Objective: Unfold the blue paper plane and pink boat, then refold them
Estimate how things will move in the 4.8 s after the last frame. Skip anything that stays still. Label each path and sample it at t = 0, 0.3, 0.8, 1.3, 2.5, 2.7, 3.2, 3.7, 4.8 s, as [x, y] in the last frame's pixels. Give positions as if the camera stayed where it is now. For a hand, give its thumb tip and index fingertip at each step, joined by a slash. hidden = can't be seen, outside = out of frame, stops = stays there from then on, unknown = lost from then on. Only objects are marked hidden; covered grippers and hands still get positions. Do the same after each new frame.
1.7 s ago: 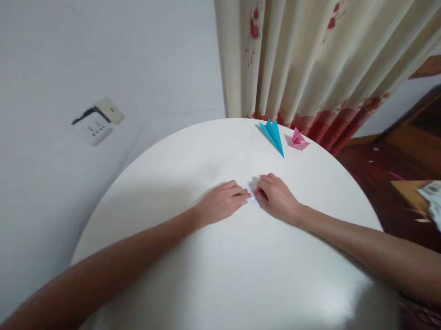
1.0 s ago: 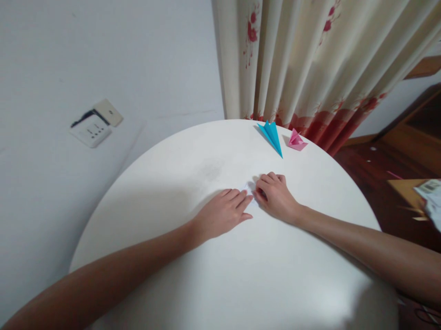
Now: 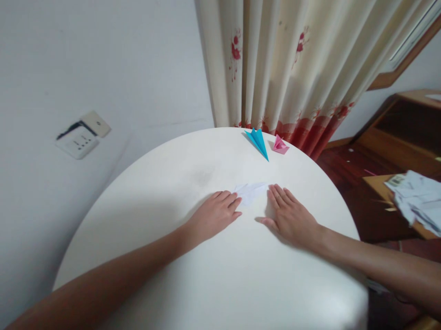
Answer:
white folded paper: [247, 193] [244, 196] [241, 195] [236, 198] [239, 191] [234, 195] [233, 198] [234, 194] [239, 197]
left hand: [239, 214]/[240, 202] [236, 213]/[239, 203] [241, 222]/[238, 197] [206, 222]/[205, 198] [228, 229]/[230, 204] [227, 231]/[227, 207] [218, 223]/[215, 198] [230, 221]/[234, 199] [241, 230]/[247, 205]
right hand: [258, 220]/[265, 188] [237, 217]/[235, 191] [238, 222]/[236, 191] [237, 225]/[237, 192] [234, 229]/[227, 196] [236, 226]/[232, 193] [236, 223]/[233, 192] [235, 217]/[229, 192] [247, 201]/[236, 192]

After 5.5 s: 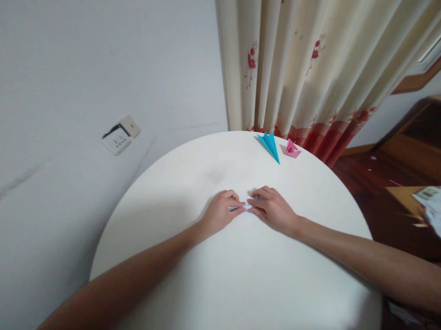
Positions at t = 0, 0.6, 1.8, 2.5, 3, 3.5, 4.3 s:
white folded paper: [247, 204] [244, 204] [244, 209] [250, 211] [256, 210] [255, 214] [255, 213]
left hand: [245, 209]/[246, 207] [240, 213]/[246, 210] [235, 212]/[239, 212] [237, 216]/[247, 213] [251, 213]/[255, 214] [253, 214]/[257, 216] [252, 218]/[258, 216]
right hand: [250, 211]/[247, 205] [248, 204]/[247, 205] [254, 205]/[247, 203] [260, 203]/[256, 206] [263, 202]/[261, 204] [261, 209]/[263, 213] [260, 210]/[264, 212]

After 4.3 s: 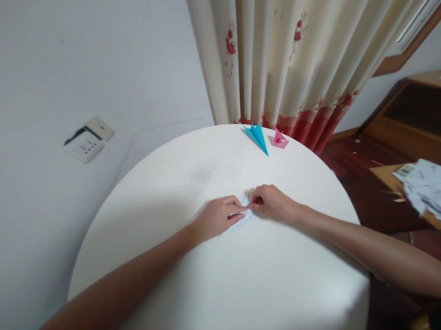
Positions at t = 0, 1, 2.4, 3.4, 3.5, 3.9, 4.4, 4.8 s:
white folded paper: [245, 210] [243, 212] [245, 214] [238, 219] [237, 219] [238, 221] [237, 222] [222, 204]
left hand: [242, 215]/[248, 212] [244, 226]/[247, 215] [227, 222]/[239, 211] [229, 210]/[222, 225] [229, 209]/[223, 222] [228, 217]/[225, 220] [227, 214]/[227, 213] [220, 203]/[222, 189]
right hand: [251, 206]/[254, 208] [248, 207]/[249, 199] [250, 228]/[238, 205] [239, 228]/[242, 224] [240, 224]/[245, 224] [238, 225]/[239, 222] [236, 214]/[239, 218] [239, 208]/[234, 205]

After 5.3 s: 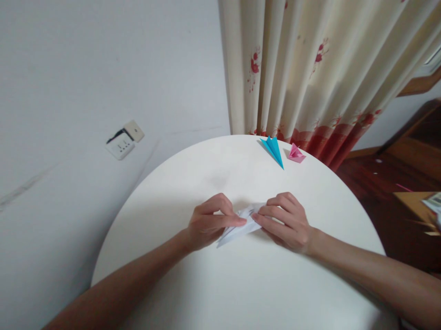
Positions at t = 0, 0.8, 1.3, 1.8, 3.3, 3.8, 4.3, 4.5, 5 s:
white folded paper: [243, 225] [245, 222] [242, 218] [243, 218] [246, 216] [248, 222] [253, 226] [257, 230] [258, 218]
left hand: [241, 227]/[249, 224] [251, 241]/[258, 242] [245, 241]/[252, 239] [247, 242]/[253, 242] [250, 240]/[250, 242] [249, 220]/[252, 220] [248, 209]/[236, 184] [244, 218]/[244, 198] [252, 238]/[258, 213]
right hand: [260, 220]/[255, 219] [258, 228]/[250, 224] [257, 244]/[261, 255] [260, 249]/[262, 261] [259, 273]/[260, 286] [255, 226]/[252, 223] [253, 214]/[250, 203] [255, 220]/[253, 214] [267, 209]/[258, 200]

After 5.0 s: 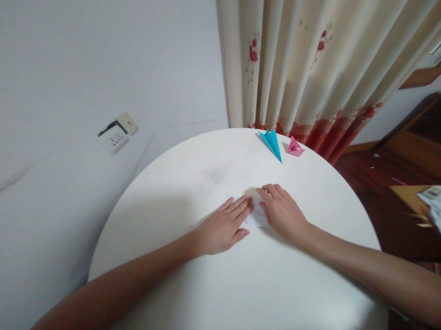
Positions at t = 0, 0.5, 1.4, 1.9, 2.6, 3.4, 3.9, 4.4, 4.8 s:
white folded paper: [255, 213] [245, 211] [242, 205] [243, 205] [243, 203] [243, 203] [243, 203] [248, 201] [248, 202]
left hand: [248, 232]/[255, 207] [234, 224]/[241, 212] [233, 212]/[235, 214] [238, 213]/[237, 215] [238, 215]/[237, 218] [237, 210]/[237, 212] [235, 209]/[233, 214] [243, 222]/[249, 206] [247, 233]/[249, 208]
right hand: [264, 203]/[255, 195] [250, 236]/[243, 210] [252, 209]/[252, 215] [252, 207]/[251, 211] [249, 209]/[249, 213] [249, 207]/[251, 211] [250, 207]/[252, 210] [249, 207]/[251, 209] [251, 206]/[252, 206]

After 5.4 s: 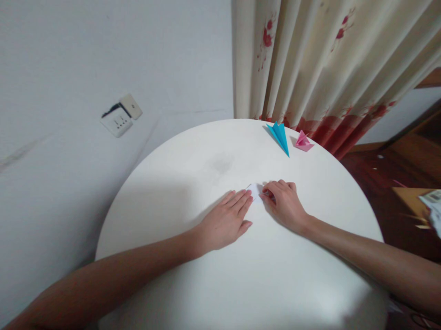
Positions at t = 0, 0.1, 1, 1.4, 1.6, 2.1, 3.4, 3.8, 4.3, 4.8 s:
white folded paper: [256, 192] [257, 192] [254, 195] [255, 194] [255, 194] [254, 195] [250, 198] stops
right hand: [263, 194]/[264, 195] [266, 195]/[266, 194] [247, 237]/[241, 199] [246, 236]/[239, 201] [246, 235]/[237, 203] [245, 236]/[238, 203] [240, 201]/[242, 204] stops

